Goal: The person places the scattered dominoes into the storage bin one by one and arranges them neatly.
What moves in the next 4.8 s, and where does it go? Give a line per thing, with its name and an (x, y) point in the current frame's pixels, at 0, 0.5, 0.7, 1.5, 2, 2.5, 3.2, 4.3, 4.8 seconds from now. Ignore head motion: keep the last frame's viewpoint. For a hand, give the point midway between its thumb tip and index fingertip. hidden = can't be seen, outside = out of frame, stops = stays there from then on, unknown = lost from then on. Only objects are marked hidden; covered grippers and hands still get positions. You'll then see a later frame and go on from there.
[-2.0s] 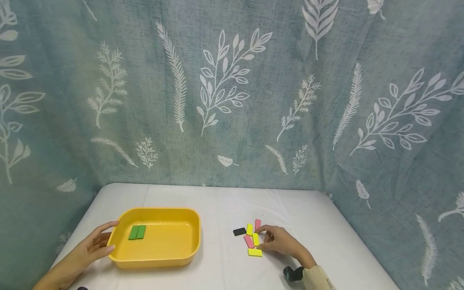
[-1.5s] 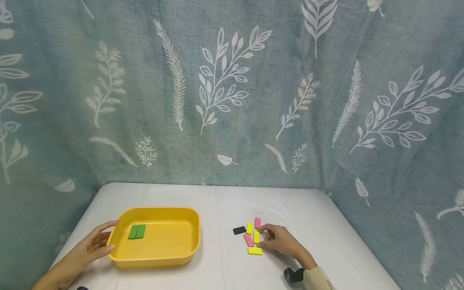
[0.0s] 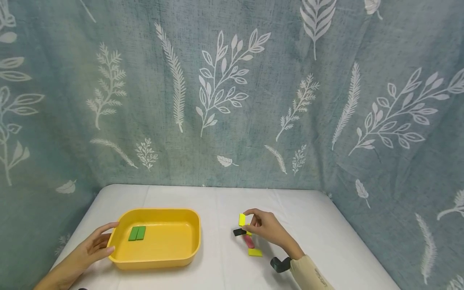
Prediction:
yellow domino: (242, 220) (232, 217) (228, 216) (213, 213) (202, 213) (191, 216) (175, 220) (163, 227) (157, 230)
right hand: (248, 219) (238, 216) (234, 216) (219, 213) (209, 213) (199, 215) (185, 218) (173, 225) (168, 226)

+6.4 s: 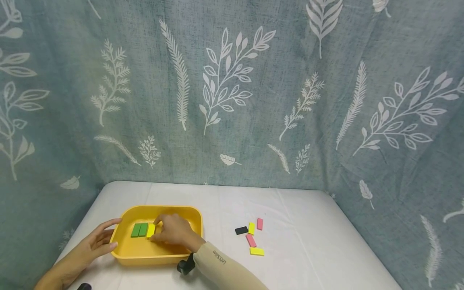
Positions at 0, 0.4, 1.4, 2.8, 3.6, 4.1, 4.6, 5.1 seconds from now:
right hand: (161, 228) (161, 228) (165, 223) (237, 223) (264, 238) (267, 245) (266, 251) (264, 257)

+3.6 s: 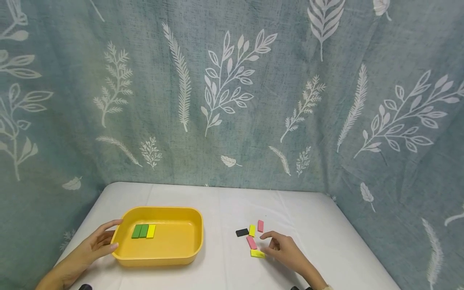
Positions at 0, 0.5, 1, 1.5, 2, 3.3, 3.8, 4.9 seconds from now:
yellow domino: (257, 253) (257, 253) (256, 254) (254, 256) (249, 252) (243, 254) stops
right hand: (265, 240) (268, 247) (267, 253) (265, 259) (260, 251) (254, 253) (249, 251) (251, 249)

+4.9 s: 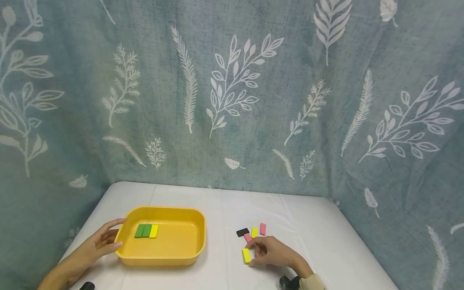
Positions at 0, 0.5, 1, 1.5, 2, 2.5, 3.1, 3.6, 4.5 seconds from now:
yellow domino: (246, 255) (245, 246) (239, 236) (233, 230) (226, 225) (218, 221) (209, 221) (202, 220) (190, 220)
right hand: (253, 252) (252, 244) (246, 234) (239, 228) (233, 224) (225, 221) (217, 220) (210, 220) (198, 219)

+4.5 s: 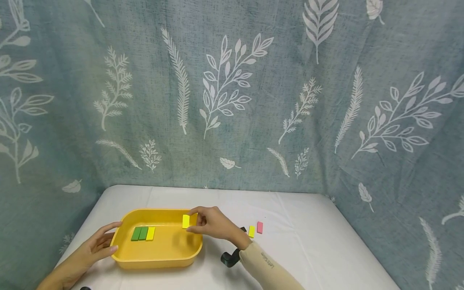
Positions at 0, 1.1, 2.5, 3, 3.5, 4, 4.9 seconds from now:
yellow domino: (186, 221) (170, 225) (157, 233) stops
right hand: (194, 220) (180, 224) (167, 230) (167, 231) (167, 230) (168, 228) (196, 213)

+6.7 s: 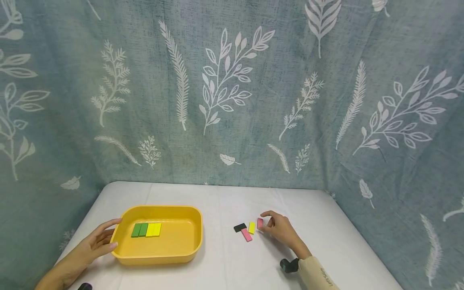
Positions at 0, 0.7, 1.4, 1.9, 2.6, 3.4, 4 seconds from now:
pink domino: (260, 224) (260, 223) (260, 223) (260, 222) (253, 215) (240, 213) (227, 211)
right hand: (264, 219) (265, 221) (266, 221) (266, 220) (258, 215) (246, 212) (233, 210)

